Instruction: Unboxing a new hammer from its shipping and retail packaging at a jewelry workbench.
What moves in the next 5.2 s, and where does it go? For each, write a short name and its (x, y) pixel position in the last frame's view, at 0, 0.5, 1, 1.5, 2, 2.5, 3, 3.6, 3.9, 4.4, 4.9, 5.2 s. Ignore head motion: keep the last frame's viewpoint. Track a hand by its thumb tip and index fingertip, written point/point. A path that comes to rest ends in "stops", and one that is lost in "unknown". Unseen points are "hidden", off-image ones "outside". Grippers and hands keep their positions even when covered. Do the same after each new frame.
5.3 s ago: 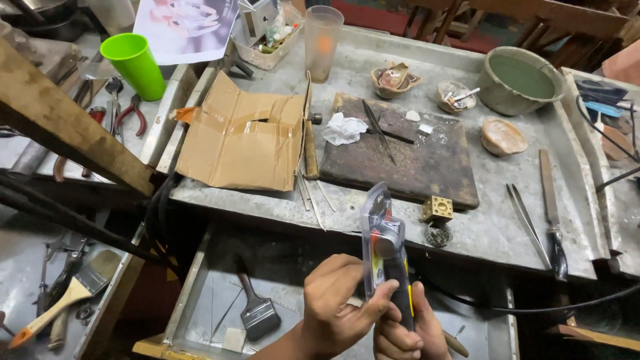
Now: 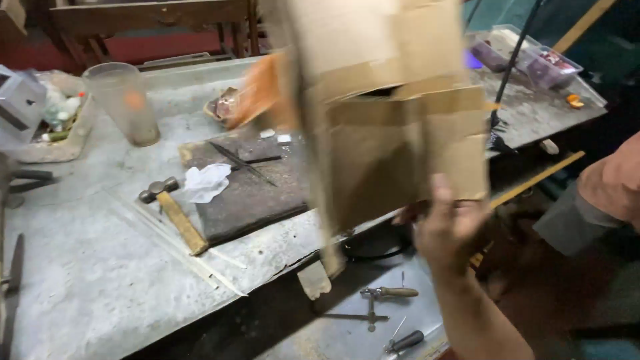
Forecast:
stubby ball-peen hammer with black and yellow handle: hidden hidden (280, 322) (299, 325) (300, 331) (302, 333) (303, 333) (324, 337) (332, 319) (298, 323) (299, 318) (298, 317)
clear plastic blister pack with printed card: hidden hidden (243, 304) (266, 300) (270, 310) (271, 314) (270, 314) (301, 303) (309, 286) (265, 293) (249, 304) (251, 305)
flattened brown cardboard shipping box: (385, 115) (564, 110) hidden hidden hidden hidden hidden hidden hidden hidden hidden hidden
right hand: (438, 178)/(441, 184) (572, 149)/(573, 149) unknown

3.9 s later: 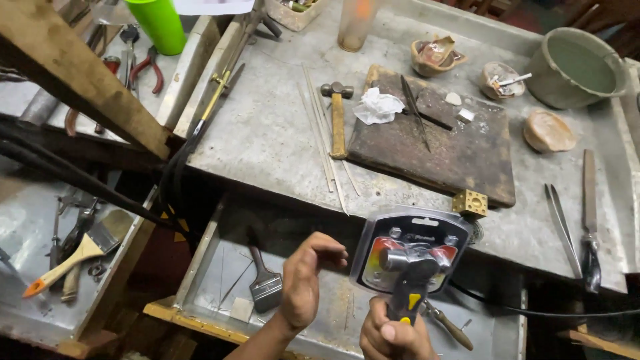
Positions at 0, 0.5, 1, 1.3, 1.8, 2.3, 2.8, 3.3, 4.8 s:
stubby ball-peen hammer with black and yellow handle: (411, 295) (388, 272) (383, 270) (384, 268) (382, 272) (392, 266) (379, 301) (384, 347) (395, 336)
clear plastic blister pack with printed card: (411, 254) (378, 227) (358, 225) (360, 227) (355, 230) (360, 227) (356, 264) (370, 264) (376, 266)
left hand: (309, 254)/(344, 253) (364, 274)/(362, 284) (367, 282)/(366, 279) (366, 281)/(365, 272) (357, 277)/(357, 283) (363, 273)/(367, 269) (375, 318)/(363, 309) (380, 309)/(360, 317) (368, 309)/(349, 316)
right hand: (381, 326)/(388, 330) (396, 301)/(368, 307) (416, 281)/(365, 308) (414, 279)/(373, 314) (408, 281)/(375, 318) (411, 268)/(407, 306) (393, 329)/(383, 346) (374, 309)/(365, 286) (390, 318)/(380, 337)

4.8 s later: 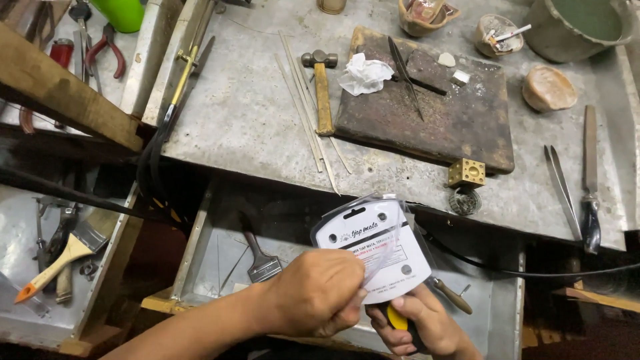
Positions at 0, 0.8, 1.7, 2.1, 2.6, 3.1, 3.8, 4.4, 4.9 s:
stubby ball-peen hammer with black and yellow handle: (397, 314) (387, 311) (389, 282) (383, 276) (401, 260) (399, 290) (378, 266) (374, 268) (377, 271)
clear plastic blister pack with printed card: (372, 250) (371, 248) (370, 221) (337, 181) (262, 105) stops
left hand: (366, 295)/(346, 303) (328, 248)/(339, 248) (352, 266)/(356, 254) (338, 213)/(333, 198) (282, 155)/(289, 125) (432, 316)/(428, 251) (383, 271)/(345, 243) (317, 208)/(372, 212) (322, 237)/(380, 222)
right hand: (391, 297)/(381, 315) (380, 291)/(372, 310) (384, 274)/(366, 267) (397, 298)/(376, 227) (402, 283)/(393, 251) (432, 252)/(378, 235) (383, 296)/(386, 258) (390, 295)/(355, 288) (402, 279)/(374, 288)

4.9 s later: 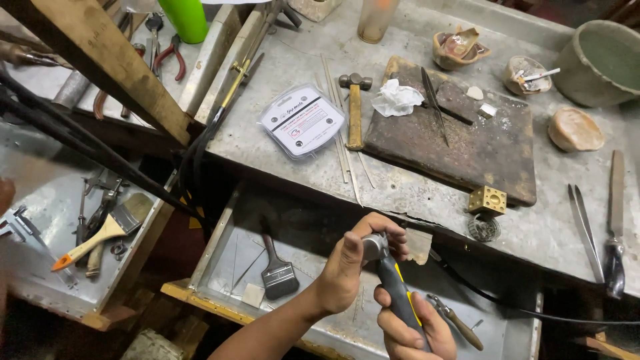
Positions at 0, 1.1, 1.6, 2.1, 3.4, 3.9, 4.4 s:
stubby ball-peen hammer with black and yellow handle: (394, 281) (390, 286) (392, 290) (394, 292) (384, 300) (378, 305) (378, 299)
left hand: (350, 238)/(401, 234) (374, 261)/(391, 245) (357, 236)/(389, 256) (360, 238)/(393, 249) (355, 275)/(399, 239) (338, 279)/(373, 214) (340, 270)/(372, 211)
right hand: (416, 296)/(388, 301) (410, 291)/(393, 307) (409, 293)/(393, 310) outside/(426, 340) (450, 345)/(401, 268) (436, 350)/(388, 273) (438, 341)/(394, 264)

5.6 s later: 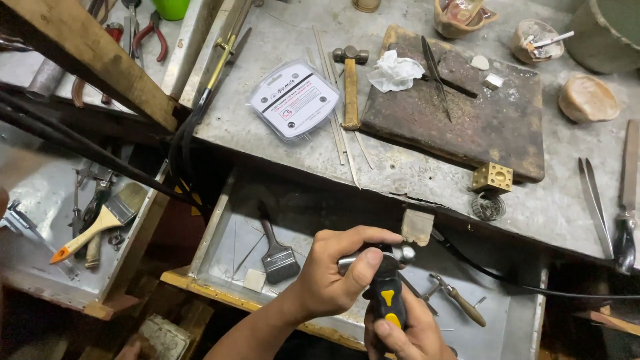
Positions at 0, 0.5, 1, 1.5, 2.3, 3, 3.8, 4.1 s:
stubby ball-peen hammer with black and yellow handle: (385, 287) (389, 281) (400, 301) (397, 307) (422, 294) (421, 292) (407, 276) (401, 273)
left hand: (376, 252)/(397, 243) (411, 306)/(410, 261) (418, 320)/(413, 286) (415, 331)/(408, 293) (402, 339)/(406, 239) (402, 334)/(401, 233) (395, 264)/(394, 241) (388, 256)/(386, 242)
right hand: (379, 323)/(364, 288) (379, 310)/(377, 315) unknown

